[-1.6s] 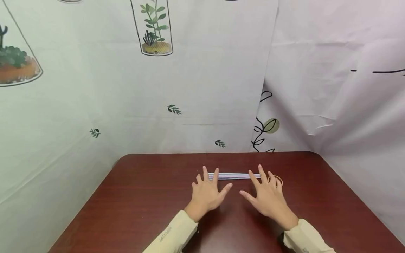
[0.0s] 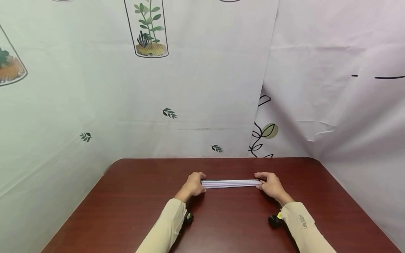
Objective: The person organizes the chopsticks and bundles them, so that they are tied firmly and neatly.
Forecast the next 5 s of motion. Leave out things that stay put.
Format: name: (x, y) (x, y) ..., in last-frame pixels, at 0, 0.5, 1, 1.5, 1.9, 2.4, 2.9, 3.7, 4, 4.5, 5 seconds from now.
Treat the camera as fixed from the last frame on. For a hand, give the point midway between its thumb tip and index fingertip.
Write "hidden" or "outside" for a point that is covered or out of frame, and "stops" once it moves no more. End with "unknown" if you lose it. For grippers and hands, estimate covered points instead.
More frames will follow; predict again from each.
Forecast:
bundle of pastel chopsticks: (232, 183) (231, 185) (233, 186) (233, 187) (234, 188) (233, 188) (234, 185) (235, 182) (235, 180) (235, 178) (234, 175)
left hand: (203, 185) (203, 188) (203, 190) (202, 192) (202, 193) (201, 193) (204, 189) (212, 188) (213, 187) (217, 181) (214, 178)
right hand: (255, 183) (254, 185) (253, 187) (252, 189) (251, 191) (251, 192) (252, 188) (249, 186) (249, 183) (251, 182) (250, 179)

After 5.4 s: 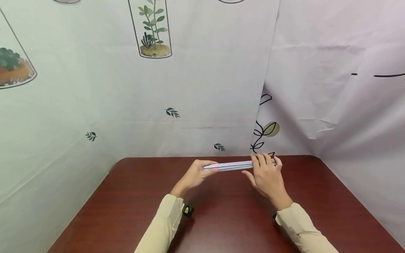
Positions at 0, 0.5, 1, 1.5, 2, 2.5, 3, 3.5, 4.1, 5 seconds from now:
bundle of pastel chopsticks: (239, 166) (240, 165) (239, 167) (242, 163) (246, 155) (245, 155) (248, 157) (245, 156) (244, 158) (241, 155)
left hand: (217, 171) (217, 170) (219, 171) (218, 163) (224, 156) (218, 158) (231, 161) (227, 158) (226, 161) (225, 157)
right hand: (246, 164) (245, 162) (250, 170) (253, 165) (255, 154) (254, 155) (260, 156) (249, 157) (249, 158) (246, 154)

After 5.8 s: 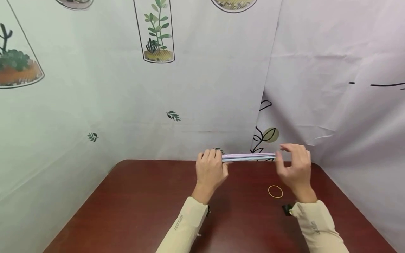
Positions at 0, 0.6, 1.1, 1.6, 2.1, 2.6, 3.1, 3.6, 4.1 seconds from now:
yellow rubber band: (275, 191) (275, 192) (274, 191) (282, 163) (273, 156) (262, 154) (255, 155) (256, 155) (256, 163)
right hand: (278, 150) (278, 193) (276, 188) (282, 159) (269, 153) (255, 154) (251, 155) (251, 155) (251, 162)

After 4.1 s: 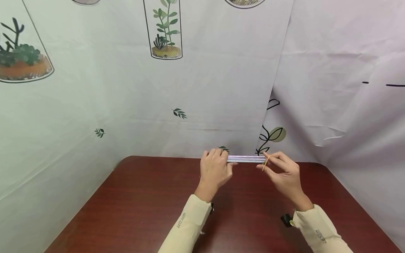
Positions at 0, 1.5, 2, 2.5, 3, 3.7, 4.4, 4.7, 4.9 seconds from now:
yellow rubber band: (265, 163) (279, 156) (280, 160) (276, 157) (276, 158) (264, 165) (271, 168) (283, 162) (283, 159)
right hand: (260, 162) (281, 149) (281, 151) (269, 154) (265, 156) (259, 168) (265, 171) (285, 156) (288, 152)

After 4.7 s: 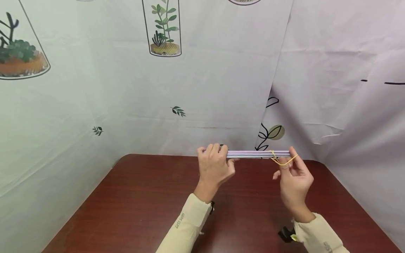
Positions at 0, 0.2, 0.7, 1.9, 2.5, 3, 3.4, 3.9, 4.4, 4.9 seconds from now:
bundle of pastel chopsticks: (246, 154) (246, 154) (248, 155) (251, 158) (252, 157) (256, 160) (254, 158) (262, 162) stops
yellow rubber band: (282, 160) (282, 157) (282, 156) (282, 159) (281, 159) (278, 164) (277, 159) (274, 160) (271, 161) (268, 163)
left hand: (223, 159) (223, 159) (225, 159) (231, 160) (229, 159) (233, 161) (232, 160) (239, 163) stops
right hand: (284, 154) (288, 150) (287, 150) (286, 152) (283, 164) (273, 166) (282, 162) (265, 162) (264, 159) (267, 159)

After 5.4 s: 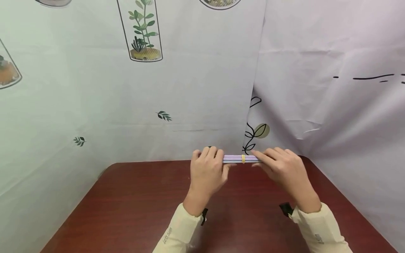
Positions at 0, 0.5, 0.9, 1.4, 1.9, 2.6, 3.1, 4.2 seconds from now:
left hand: (225, 162) (221, 159) (223, 159) (224, 159) (229, 163) (219, 165) (221, 164) (216, 165)
right hand: (252, 157) (254, 152) (248, 154) (252, 159) (262, 165) (266, 164) (263, 164) (257, 164)

